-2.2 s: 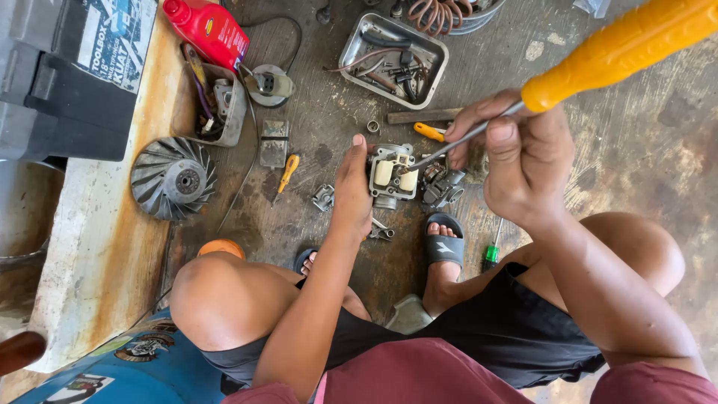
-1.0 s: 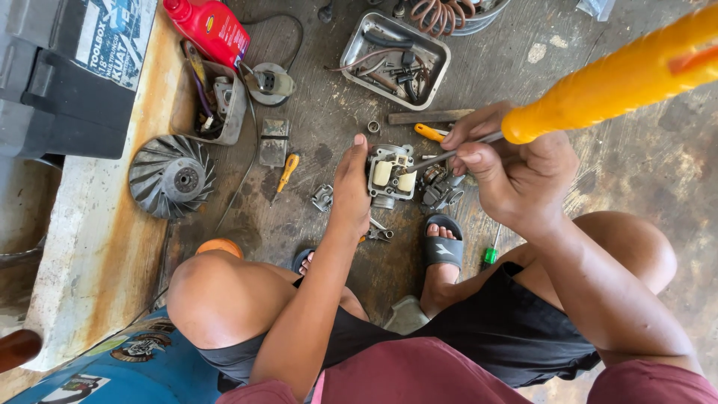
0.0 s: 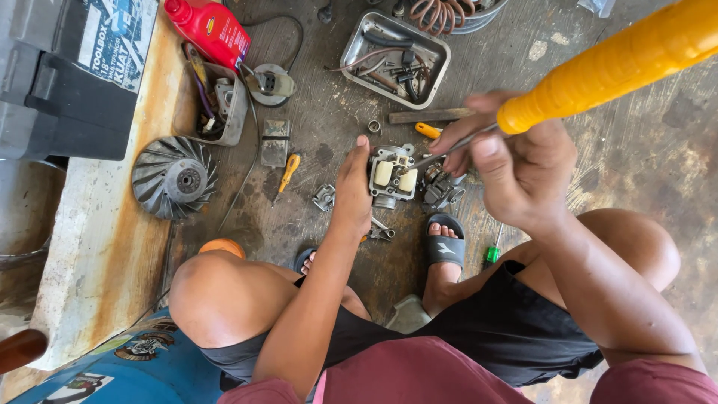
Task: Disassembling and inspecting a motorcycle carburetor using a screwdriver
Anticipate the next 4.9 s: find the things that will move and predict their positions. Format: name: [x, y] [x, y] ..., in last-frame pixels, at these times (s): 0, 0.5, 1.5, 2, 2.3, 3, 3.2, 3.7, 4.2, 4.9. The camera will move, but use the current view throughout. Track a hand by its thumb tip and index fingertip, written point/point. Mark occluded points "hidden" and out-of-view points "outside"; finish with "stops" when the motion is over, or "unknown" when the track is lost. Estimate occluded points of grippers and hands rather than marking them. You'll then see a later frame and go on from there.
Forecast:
carburetor body with cream floats: [394, 175] [378, 175] [389, 186] [388, 186] [313, 150] [267, 156] [251, 151] [261, 161] [278, 158] [282, 154]
large yellow-handled screwdriver: [583, 81] [527, 111] [552, 163] [540, 146] [423, 81] [348, 180] stops
small yellow screwdriver with grey cap: [288, 173] [288, 173] [288, 173] [288, 173] hidden hidden hidden hidden [359, 139] [372, 193]
left hand: [359, 143]/[383, 150] [338, 146]/[362, 157] [363, 159]/[378, 163] [363, 158]/[380, 163] [276, 137]/[302, 129] [224, 143]/[239, 136] [201, 144]/[220, 134] [216, 143]/[229, 136] [222, 138]/[245, 127] [228, 143]/[249, 129]
right hand: [478, 139]/[477, 100] [485, 145]/[464, 100] [467, 155]/[476, 162] [456, 155]/[477, 169] [408, 106]/[404, 91] [360, 193]/[363, 176] [333, 174]/[334, 164] [270, 161]/[276, 146] [369, 159]/[375, 128] [391, 197]/[391, 175]

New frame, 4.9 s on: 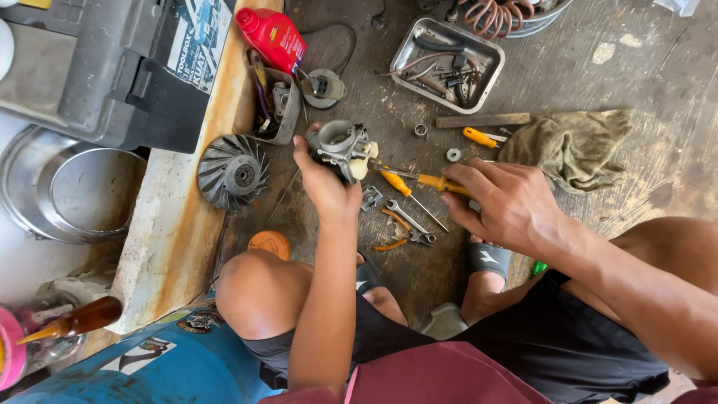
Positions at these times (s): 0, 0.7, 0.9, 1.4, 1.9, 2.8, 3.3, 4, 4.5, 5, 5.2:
carburetor body with cream floats: [343, 151] [337, 160] [336, 161] [336, 166] [339, 168] [348, 141] [349, 144] [350, 147] [357, 147] stops
small yellow screwdriver with grey cap: [435, 183] [432, 191] [428, 190] [417, 196] [416, 203] [427, 184] [429, 181] [437, 193] stops
left hand: [297, 140]/[315, 128] [281, 142]/[310, 130] [282, 144]/[310, 131] [273, 146]/[300, 137] [275, 144]/[300, 135] [313, 138]/[325, 127] [319, 131]/[331, 126] [321, 131]/[330, 129] [332, 129]/[340, 128] stops
right hand: [447, 193]/[449, 171] [445, 199]/[445, 183] [445, 198]/[443, 183] [440, 211]/[430, 189] [439, 214]/[432, 195] [438, 194]/[448, 182] [430, 194]/[443, 186] [429, 189]/[442, 189] [400, 227]/[403, 224] [423, 205]/[423, 200] [446, 187]/[445, 184]

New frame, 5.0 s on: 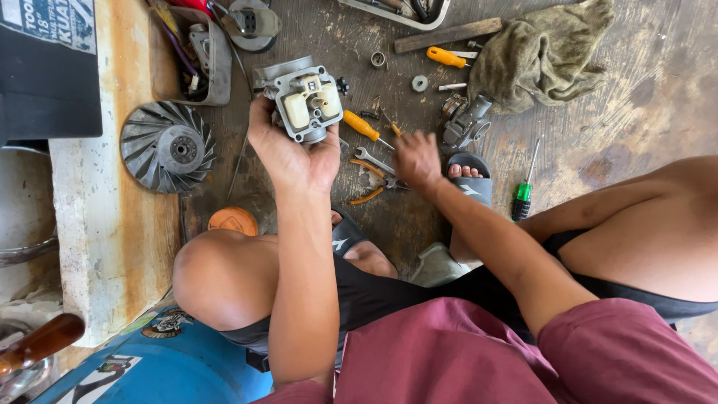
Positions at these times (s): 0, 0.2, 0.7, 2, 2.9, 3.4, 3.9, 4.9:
carburetor body with cream floats: [303, 100] [299, 101] [306, 99] [331, 117] stops
small brass carburetor jet: hidden hidden hidden [473, 91] [460, 100] [464, 94] [463, 94] [458, 90]
left hand: [264, 83]/[276, 82] [262, 84]/[275, 83] [268, 84]/[281, 80] [297, 93]/[309, 93] [296, 96]/[310, 92] [300, 96]/[313, 93] stops
right hand: [396, 153]/[396, 147] [418, 128]/[416, 124] [410, 103]/[416, 94] [493, 90]/[469, 63] [468, 114]/[453, 79] [464, 119]/[462, 78] [469, 107]/[460, 73] [478, 64]/[458, 56]

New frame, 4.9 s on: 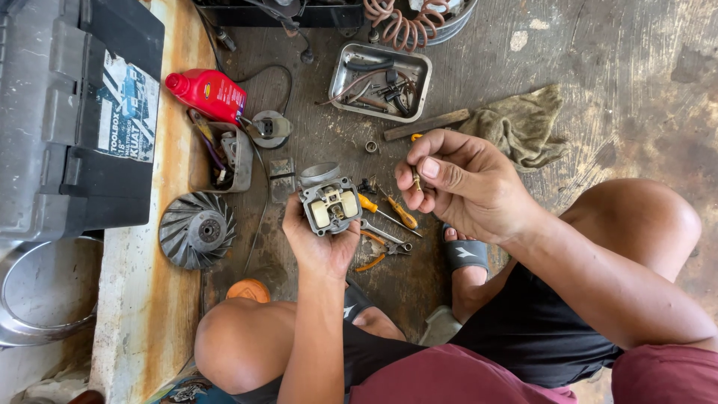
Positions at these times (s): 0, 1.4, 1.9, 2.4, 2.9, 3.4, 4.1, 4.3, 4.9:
carburetor body with cream floats: [330, 202] [333, 201] [336, 205] [384, 178] [404, 161] [412, 193] [398, 183] [397, 184] [390, 183]
small brass carburetor jet: [417, 182] [350, 217] [349, 231] [394, 209] [430, 209] [458, 252] [464, 261] [463, 267] [467, 283]
left hand: [302, 186]/[315, 180] [306, 193]/[319, 180] [309, 192]/[337, 170] [353, 164]/[383, 150] [369, 145]/[400, 128] [380, 171]/[388, 164] [367, 165]/[383, 153] [362, 167]/[384, 155] [354, 167]/[408, 130]
right hand: [429, 163]/[414, 158] [368, 215]/[364, 208] [366, 231]/[362, 222] [413, 205]/[415, 197] [451, 209]/[451, 202] [484, 256]/[483, 246] [487, 259]/[487, 257] [485, 264]/[482, 260] [488, 279]/[485, 275]

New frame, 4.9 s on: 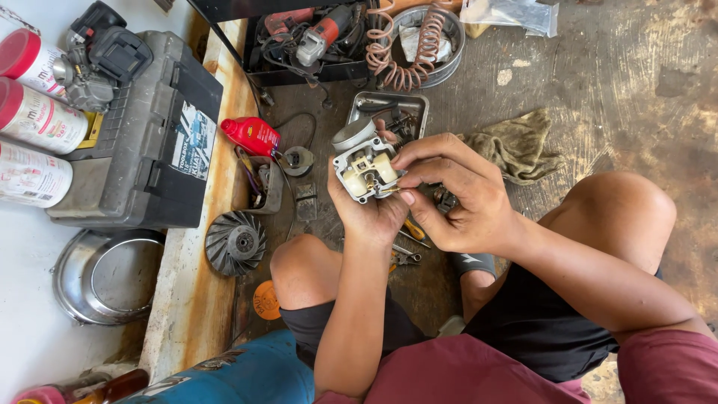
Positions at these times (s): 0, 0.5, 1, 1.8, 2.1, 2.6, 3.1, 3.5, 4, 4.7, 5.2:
carburetor body with cream floats: [366, 164] [368, 165] [371, 164] [371, 166] [372, 165] [373, 164] [374, 162] [383, 140] [388, 138] [392, 143] [391, 143]
small brass carburetor jet: [392, 190] [391, 193] [392, 186] [392, 194] [393, 188] [393, 182] [393, 179] [404, 145] [399, 123] stops
left hand: [338, 151]/[376, 125] [338, 154]/[385, 125] [341, 155]/[377, 126] [341, 158]/[377, 125] [335, 151]/[375, 125] [341, 152]/[363, 144] [344, 159]/[363, 148] [363, 152]/[375, 141] [369, 149]/[401, 146] [374, 157]/[409, 162] [374, 151]/[404, 156]
right hand: [404, 185]/[403, 184] [403, 187]/[400, 188] [405, 183]/[404, 182] [406, 187]/[403, 187] [405, 187]/[405, 183] [407, 177]/[407, 177] [406, 176]/[407, 174] [420, 142]/[418, 140] [413, 129]/[415, 117] stops

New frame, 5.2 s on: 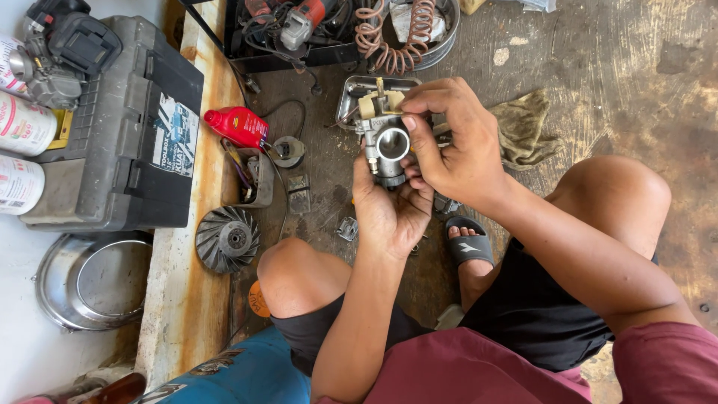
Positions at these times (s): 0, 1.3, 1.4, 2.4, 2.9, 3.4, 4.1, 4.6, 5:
carburetor body with cream floats: [385, 135] [347, 156] [346, 154] [332, 158] [329, 162] [320, 190] [340, 182] [368, 178] [368, 179]
small yellow screwdriver with grey cap: [412, 222] [412, 222] [412, 222] [412, 222] [412, 222] [405, 218] [382, 109] [372, 126] [370, 136]
small brass carburetor jet: [394, 113] [352, 160] [351, 157] [355, 153] [358, 157] hidden hidden hidden hidden
left hand: [367, 145]/[399, 149] [325, 161]/[341, 151] [326, 160]/[339, 150] [316, 162]/[315, 165] [310, 166]/[309, 168] [298, 189]/[309, 189] [324, 186]/[332, 173] [348, 180]/[361, 172] [348, 180]/[361, 173]
right hand: [410, 121]/[412, 107] [362, 161]/[359, 156] [360, 157]/[360, 154] [363, 159]/[366, 161] [357, 162]/[367, 165] [413, 228]/[422, 226] [393, 113]/[396, 75] [383, 142]/[378, 94] [384, 140]/[368, 100]

